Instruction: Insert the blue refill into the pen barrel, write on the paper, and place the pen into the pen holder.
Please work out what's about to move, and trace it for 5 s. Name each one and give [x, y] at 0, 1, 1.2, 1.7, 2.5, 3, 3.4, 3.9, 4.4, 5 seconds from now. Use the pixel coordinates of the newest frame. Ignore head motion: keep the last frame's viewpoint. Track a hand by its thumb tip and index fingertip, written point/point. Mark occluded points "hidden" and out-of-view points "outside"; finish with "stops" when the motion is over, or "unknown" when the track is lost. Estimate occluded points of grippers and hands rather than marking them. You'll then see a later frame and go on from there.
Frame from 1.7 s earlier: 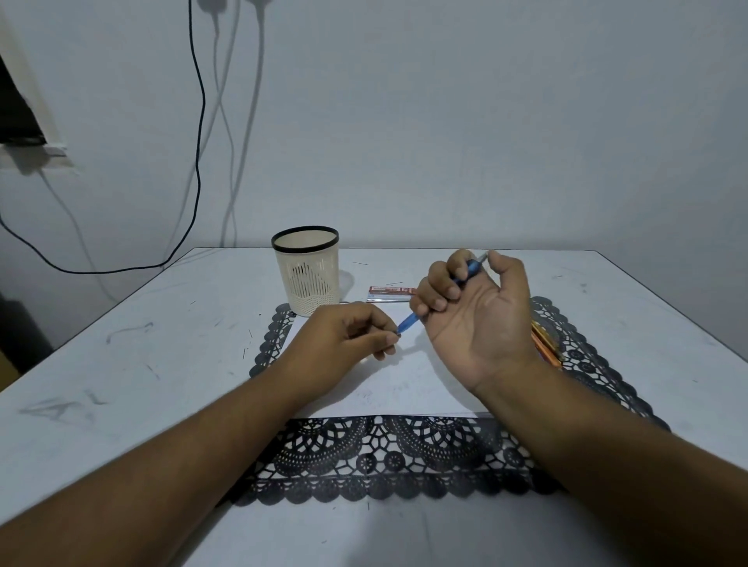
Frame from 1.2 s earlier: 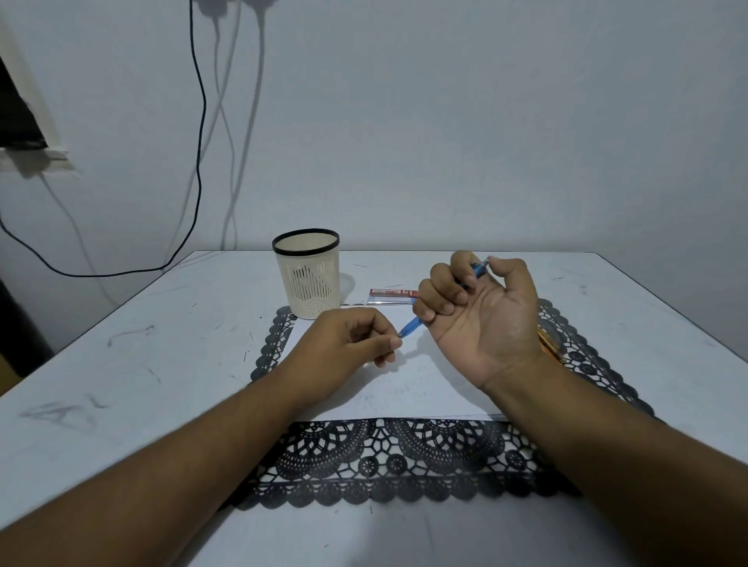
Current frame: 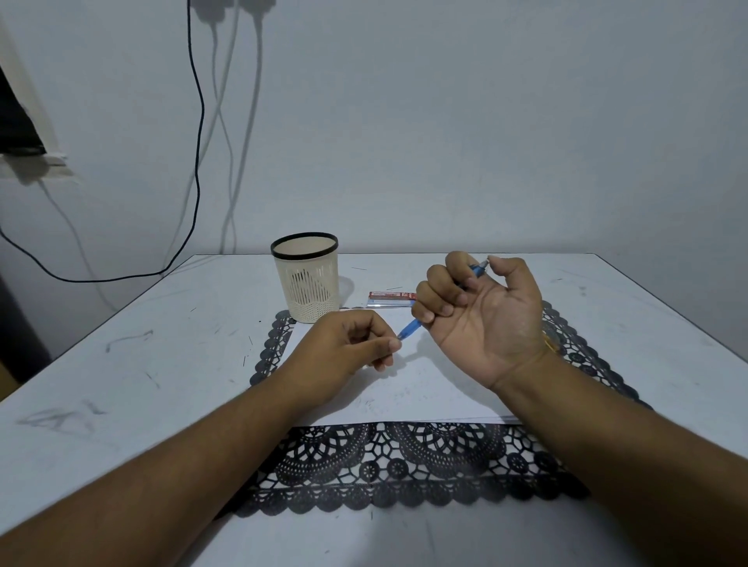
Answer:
blue mechanical pencil with grey grip: [443, 300] [445, 303] [445, 303] [445, 304] [450, 303] [444, 303] [445, 302] [427, 290] [348, 300] [325, 318]
left hand: [396, 343]/[391, 352] [399, 346]/[396, 355] [399, 347]/[396, 355] [399, 347]/[396, 355] [394, 344]/[399, 345] [395, 341]/[393, 348] [395, 340]/[394, 347] [352, 320]/[352, 330] [302, 322]/[269, 340] [293, 327]/[267, 339]
right hand: [480, 260]/[473, 288] [480, 264]/[475, 290] [482, 264]/[474, 290] [480, 264]/[475, 290] [495, 262]/[482, 286] [486, 267]/[477, 290] [490, 263]/[477, 287] [420, 274]/[404, 289] [312, 336]/[307, 330] [294, 360]/[296, 354]

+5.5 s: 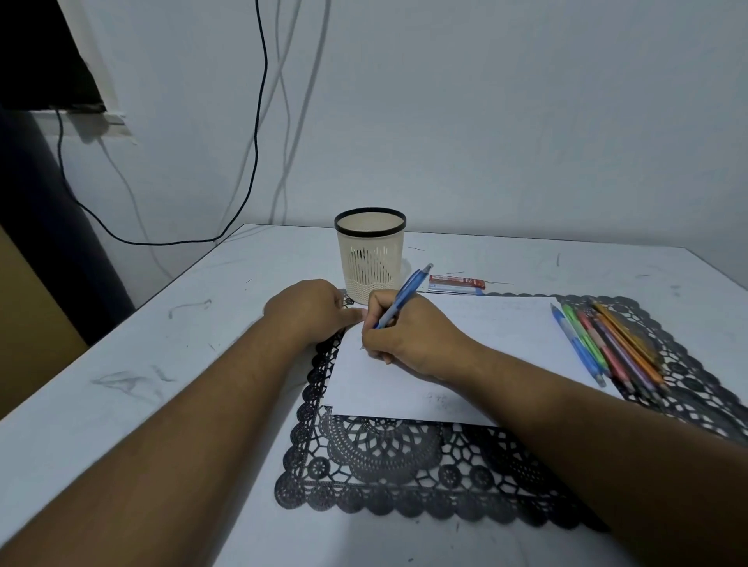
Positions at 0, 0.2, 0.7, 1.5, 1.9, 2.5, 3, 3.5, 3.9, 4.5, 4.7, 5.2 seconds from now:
blue mechanical pencil with grey grip: [399, 302] [400, 300] [403, 299] [409, 299] [408, 299] [415, 298] [395, 310] [393, 312] [396, 313] [399, 310] stops
right hand: [362, 341]/[370, 335] [362, 343]/[371, 335] [365, 341]/[375, 335] [374, 341]/[387, 335] [376, 339]/[387, 335] [384, 334]/[398, 333] [358, 348]/[363, 342] [359, 350]/[371, 346] [360, 348]/[370, 345] [364, 349]/[376, 345] [366, 348]/[379, 344] [371, 346]/[386, 344]

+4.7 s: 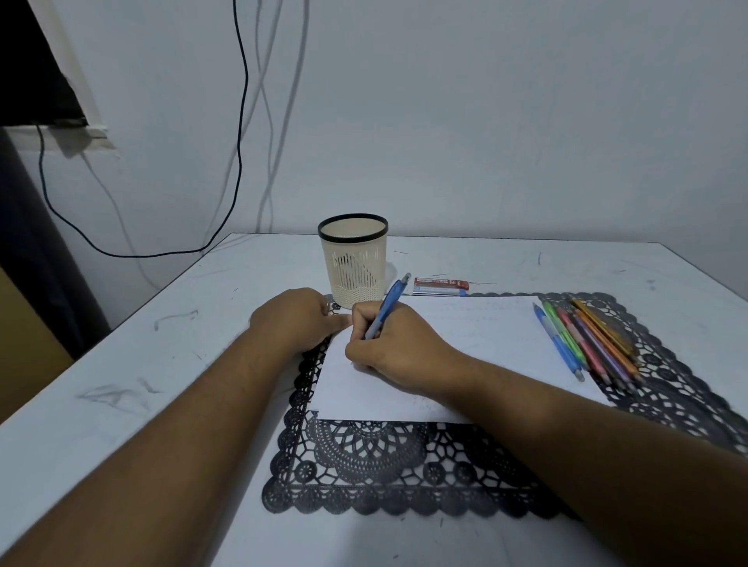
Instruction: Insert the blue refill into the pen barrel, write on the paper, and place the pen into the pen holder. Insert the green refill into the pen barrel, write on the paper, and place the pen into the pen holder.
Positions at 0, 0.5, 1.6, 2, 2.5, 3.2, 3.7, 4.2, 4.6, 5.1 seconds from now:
blue mechanical pencil with grey grip: [382, 313] [387, 312] [395, 307] [466, 233] [434, 161] [367, 219] [364, 241] [361, 263] stops
light blue mechanical pencil: [559, 341] [559, 341] [559, 341] [559, 341] [559, 341] [559, 341] [559, 341] [559, 341] [568, 342] [530, 332]
left hand: [343, 314]/[317, 328] [347, 314]/[317, 330] [347, 313]/[315, 328] [349, 288]/[315, 288] [380, 264]/[315, 211] [374, 270]/[321, 216] [364, 218]/[312, 182] [443, 322]/[421, 340] [444, 323]/[425, 340] [449, 320]/[430, 332]
right hand: [352, 352]/[364, 348] [356, 350]/[371, 347] [363, 343]/[379, 342] [436, 239]/[425, 242] [438, 141]/[430, 149] [348, 225]/[355, 229] [448, 253]/[459, 266] [470, 332]/[492, 348] [564, 327]/[570, 332] [520, 322]/[539, 335]

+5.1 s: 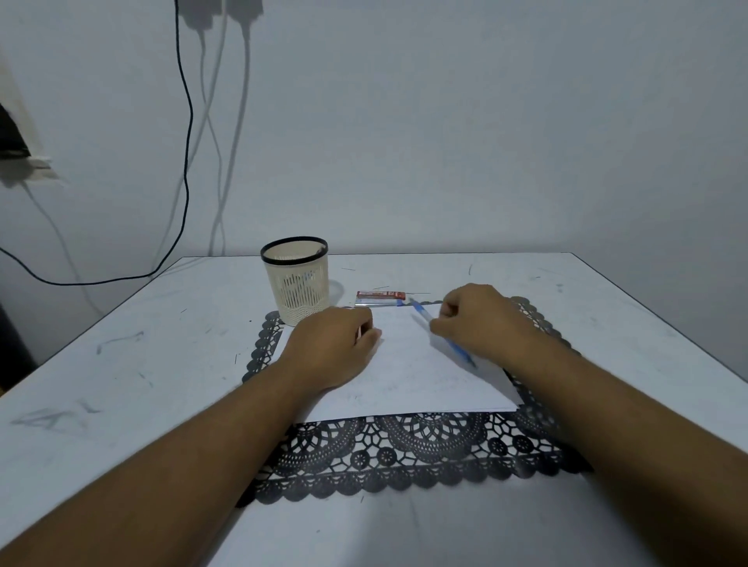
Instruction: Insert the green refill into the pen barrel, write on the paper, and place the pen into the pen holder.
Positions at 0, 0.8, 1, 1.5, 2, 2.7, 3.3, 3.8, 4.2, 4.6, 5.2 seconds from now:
light blue mechanical pencil: [442, 331] [361, 349] [357, 347] [358, 346] [362, 345] [365, 344] [363, 343] [363, 343] [366, 351] stops
left hand: [378, 326]/[362, 338] [369, 342]/[370, 341] [365, 339]/[359, 342] [361, 342]/[354, 345] [364, 342]/[357, 346] [367, 342]/[361, 347] [367, 338]/[363, 343] [368, 340]/[363, 344] [367, 348]/[364, 353] [373, 352]/[370, 353] [375, 351]/[381, 347]
right hand: [439, 324]/[455, 334] [401, 345]/[400, 349] [399, 345]/[400, 348] [404, 332]/[407, 338] [412, 329]/[409, 335] [403, 336]/[405, 344] [402, 337]/[407, 345] [405, 341]/[408, 348] [401, 343]/[405, 348] [407, 339]/[408, 344] [416, 291]/[413, 297]

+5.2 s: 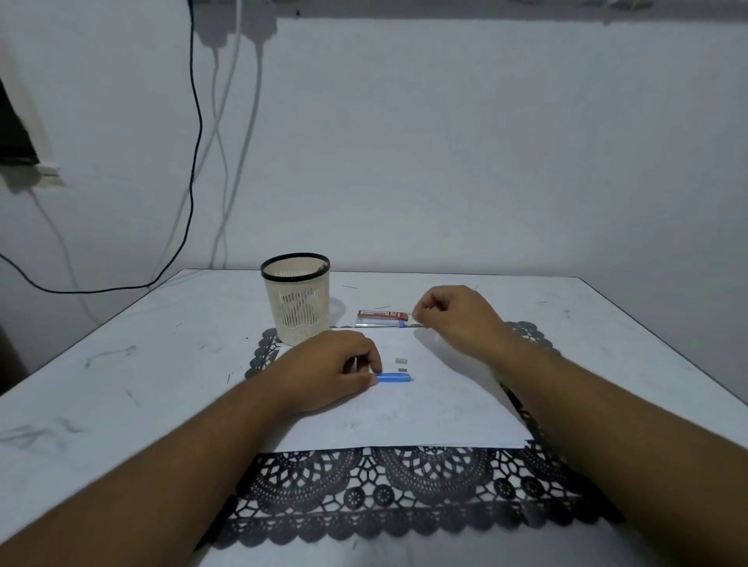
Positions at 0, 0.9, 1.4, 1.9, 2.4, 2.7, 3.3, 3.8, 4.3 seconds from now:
red lead refill case: [383, 314] [381, 308] [379, 334] [380, 332] [380, 331] [380, 322] [380, 310] stops
left hand: [375, 374]/[381, 371] [383, 378]/[385, 365] [373, 345]/[372, 306] [376, 339]/[375, 322] [376, 342]/[376, 323] [374, 333]/[377, 310] [382, 318]/[385, 305] [381, 317]/[385, 302] [384, 323]/[388, 307]
right hand: [420, 313]/[417, 319] [409, 307]/[407, 310] [406, 327]/[407, 335] [407, 337]/[401, 320] [423, 324]/[407, 319] [410, 333]/[406, 329] [405, 337]/[392, 336] [403, 336]/[382, 334] [402, 337]/[380, 334]

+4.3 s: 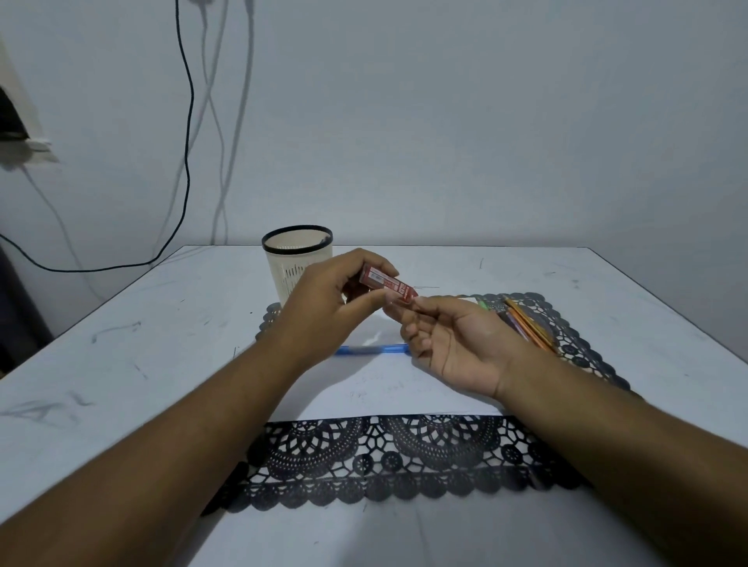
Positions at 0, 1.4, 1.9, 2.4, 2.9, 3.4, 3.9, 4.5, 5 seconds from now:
red lead refill case: [388, 283] [386, 294] [386, 295] [387, 282] [381, 297] [387, 304] [394, 301] [394, 302] [388, 286]
left hand: [389, 294]/[392, 277] [386, 303]/[390, 287] [384, 304]/[389, 286] [388, 288]/[390, 272] [376, 307]/[374, 294] [386, 316]/[389, 294] [389, 319]/[392, 296] [388, 318]/[392, 301] [379, 312]/[387, 285]
right hand: [408, 308]/[384, 306] [405, 315]/[387, 311] [406, 312]/[388, 310] [401, 308]/[388, 310] [412, 303]/[414, 305] [423, 289]/[423, 293] [431, 283]/[425, 272] [427, 280]/[436, 276] [470, 248]/[471, 245]

